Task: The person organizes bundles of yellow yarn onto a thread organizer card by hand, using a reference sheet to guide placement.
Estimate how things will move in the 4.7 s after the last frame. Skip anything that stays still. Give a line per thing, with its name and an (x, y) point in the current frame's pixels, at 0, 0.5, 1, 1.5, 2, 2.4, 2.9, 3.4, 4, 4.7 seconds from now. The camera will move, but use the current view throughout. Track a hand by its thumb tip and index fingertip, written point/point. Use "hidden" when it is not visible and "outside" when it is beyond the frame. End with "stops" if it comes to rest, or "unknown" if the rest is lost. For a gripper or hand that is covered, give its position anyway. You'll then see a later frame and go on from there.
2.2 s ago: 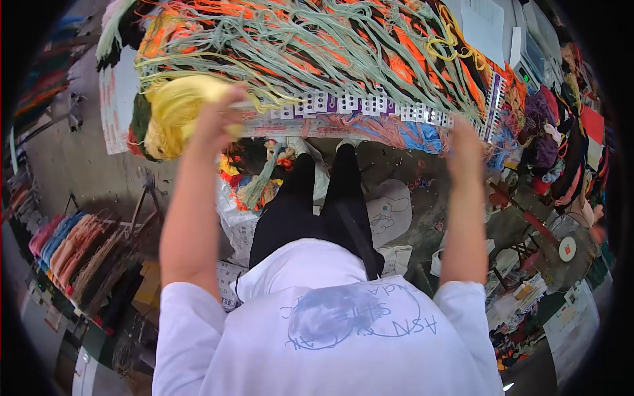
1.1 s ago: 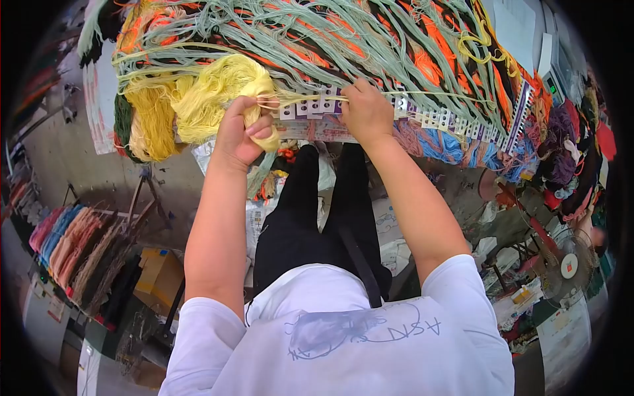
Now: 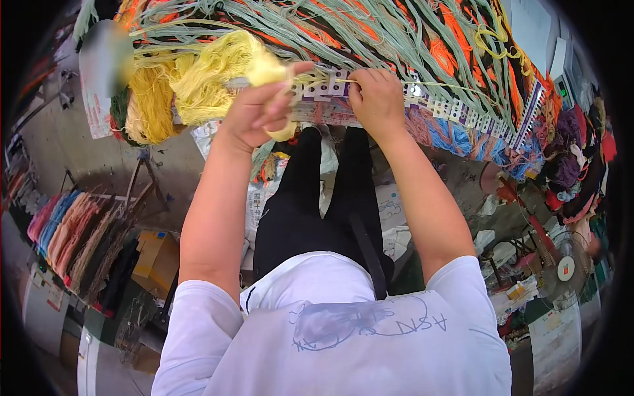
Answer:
pale yellow yarn bundle: (230, 67) (233, 70) (106, 164) outside outside outside hidden hidden (154, 84) (258, 61)
yellow yarn strand: (332, 80) (304, 77) (250, 85) hidden hidden hidden hidden hidden hidden hidden
yellow yarn strand: hidden hidden hidden hidden hidden hidden hidden hidden (538, 201) (445, 87)
left hand: (282, 83)/(309, 68) (219, 72)/(227, 68) (76, 121)/(127, 74) unknown
right hand: (357, 84)/(358, 79) (357, 81)/(356, 73) (322, 118)/(325, 102) outside unknown

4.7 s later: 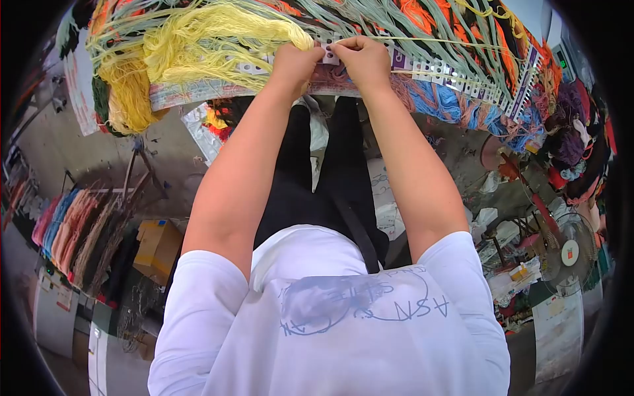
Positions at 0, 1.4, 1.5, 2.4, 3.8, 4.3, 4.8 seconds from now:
pale yellow yarn bundle: (218, 40) (224, 36) (228, 36) (151, 70) (51, 253) (60, 330) hidden
yellow yarn strand: (416, 41) (342, 46) (342, 45) outside outside stops
left hand: (324, 52)/(321, 51) (316, 46)/(332, 39) (337, 53)/(340, 51) (155, 61)/(173, 30) (45, 272)/(43, 219) (62, 368)/(41, 326) unknown
right hand: (333, 46)/(337, 47) (349, 50)/(351, 45) (346, 50)/(347, 43) (325, 48)/(325, 39) (106, 294)/(100, 251) (146, 381)/(132, 340) outside/(172, 387)

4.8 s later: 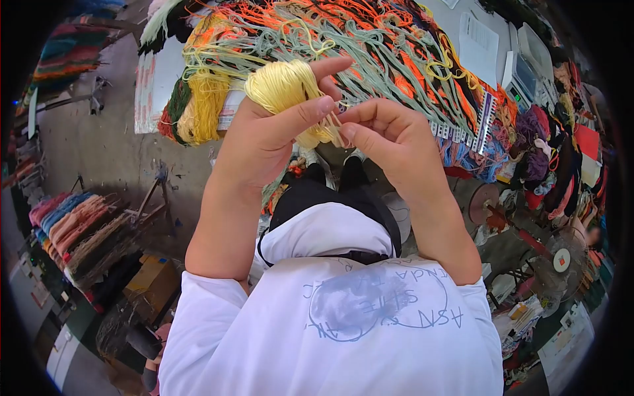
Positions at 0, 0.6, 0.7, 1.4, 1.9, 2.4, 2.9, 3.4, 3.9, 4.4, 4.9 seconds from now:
pale yellow yarn bundle: (285, 89) (304, 93) (299, 91) (295, 99) (241, 80) (297, 84) (302, 88) (307, 82) (307, 84) (313, 70) (347, 102)
yellow yarn strand: hidden hidden hidden (364, 156) (509, 184) (407, 116) (400, 116) (342, 115) (328, 112) (318, 74) (297, 40)
left hand: (327, 100)/(337, 64) (327, 77)/(352, 53) (320, 78)/(343, 51) (297, 102)/(304, 98) (188, 50)/(190, 51) (355, 111)/(356, 108) (362, 108)/(360, 111) (320, 88)/(328, 87) (313, 80)/(310, 80) (327, 55)/(345, 62) (361, 74)/(405, 85)
right hand: (351, 123)/(344, 119) (340, 128)/(339, 118) (344, 133)/(344, 125) (435, 142)/(421, 142) (533, 190)/(530, 184) (364, 108)/(366, 109) (367, 115)/(366, 110) (382, 109)/(383, 106) (376, 108)/(376, 104) (368, 96)/(369, 93) (377, 126)/(368, 119)

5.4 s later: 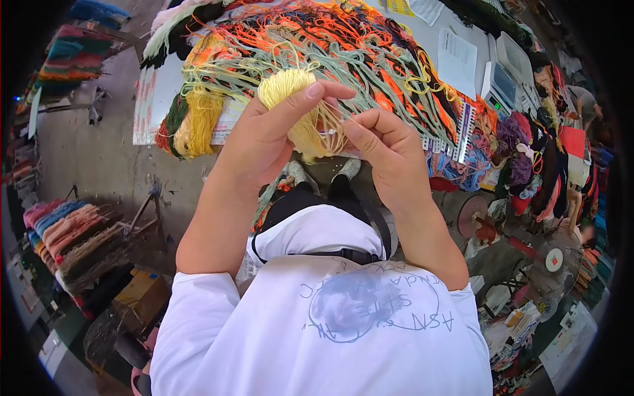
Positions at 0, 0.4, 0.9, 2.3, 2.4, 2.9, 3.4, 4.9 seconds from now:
pale yellow yarn bundle: (295, 101) (300, 99) (308, 95) (292, 93) (294, 95) (299, 95) (304, 88) (336, 92)
yellow yarn strand: hidden hidden hidden hidden (414, 121) (396, 122) (355, 122) hidden
left hand: (313, 87)/(345, 88) (340, 115)/(344, 74) (350, 117)/(345, 69) (346, 115)/(343, 116) (356, 127)/(351, 129) (355, 127)/(354, 129) (327, 114)/(332, 114) (348, 68)/(380, 79)
right hand: (351, 126)/(347, 130) (363, 127)/(356, 127) (375, 137)/(364, 123) (403, 130)/(401, 129) (373, 125)/(372, 125) (360, 130)/(360, 128) (372, 130)/(373, 126) (371, 113)/(358, 113)

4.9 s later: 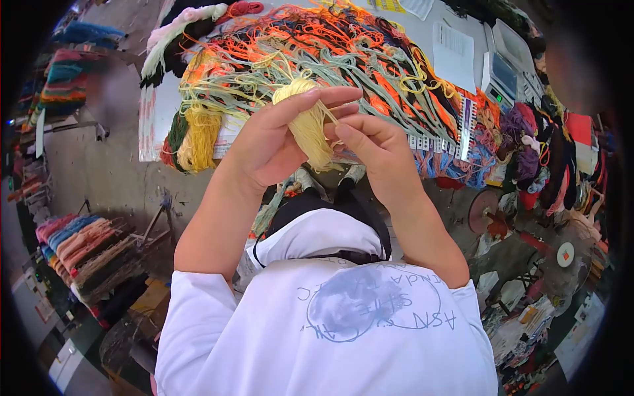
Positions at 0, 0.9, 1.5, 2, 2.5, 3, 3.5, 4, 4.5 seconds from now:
pale yellow yarn bundle: (305, 114) (274, 107) (288, 116) (280, 117) (285, 91) (359, 102) (365, 90) (291, 83) (299, 109)
yellow yarn strand: hidden hidden (329, 114) (417, 161) (420, 150) (423, 138) (417, 124) (461, 146) (413, 114)
left hand: (312, 88)/(351, 92) (302, 112)/(323, 90) (301, 99)/(340, 97) (219, 92)/(220, 96) (322, 102)/(324, 102) (415, 141)/(417, 136) (394, 101)/(395, 103) (236, 31)/(246, 29) (347, 123)/(346, 124)
right hand: (343, 131)/(331, 132) (333, 140)/(329, 138) (319, 130)/(321, 132) (487, 162)/(481, 158) (443, 150)/(440, 144) (429, 137)/(419, 132) (443, 144)/(434, 145) (498, 148)/(497, 149) (388, 130)/(386, 129)

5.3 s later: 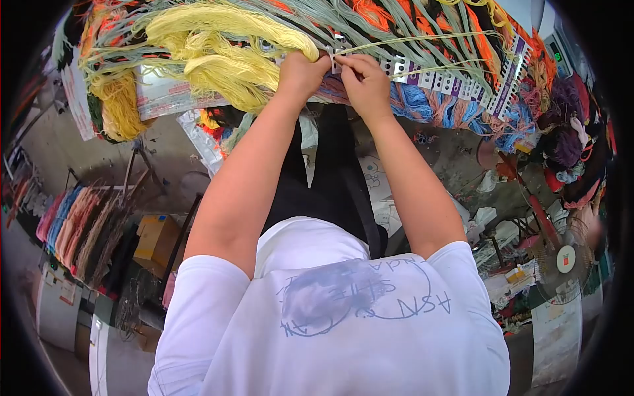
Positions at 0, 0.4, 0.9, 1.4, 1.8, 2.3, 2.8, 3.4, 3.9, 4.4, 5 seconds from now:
pale yellow yarn bundle: (228, 48) (218, 39) (194, 44) (96, 123) (90, 349) (84, 377) (88, 394) (101, 130) (118, 41) (228, 22) (231, 24)
yellow yarn strand: (396, 42) (325, 55) (292, 50) hidden hidden hidden hidden hidden hidden hidden hidden
yellow yarn strand: hidden hidden hidden hidden hidden hidden outside (421, 176) (544, 167) (431, 51) (415, 51)
left hand: (323, 57)/(317, 58) (265, 48)/(276, 41) (176, 41)/(175, 39) (106, 96)/(158, 49) (58, 349)/(103, 393) outside unknown
right hand: (343, 68)/(340, 58) (356, 59)/(356, 55) (355, 54)/(355, 47) (247, 127)/(262, 84) (166, 352)/(159, 317) outside/(160, 391) outside (553, 233)/(548, 232) (550, 193)/(553, 181) (350, 54)/(352, 54) (355, 65)/(353, 55)

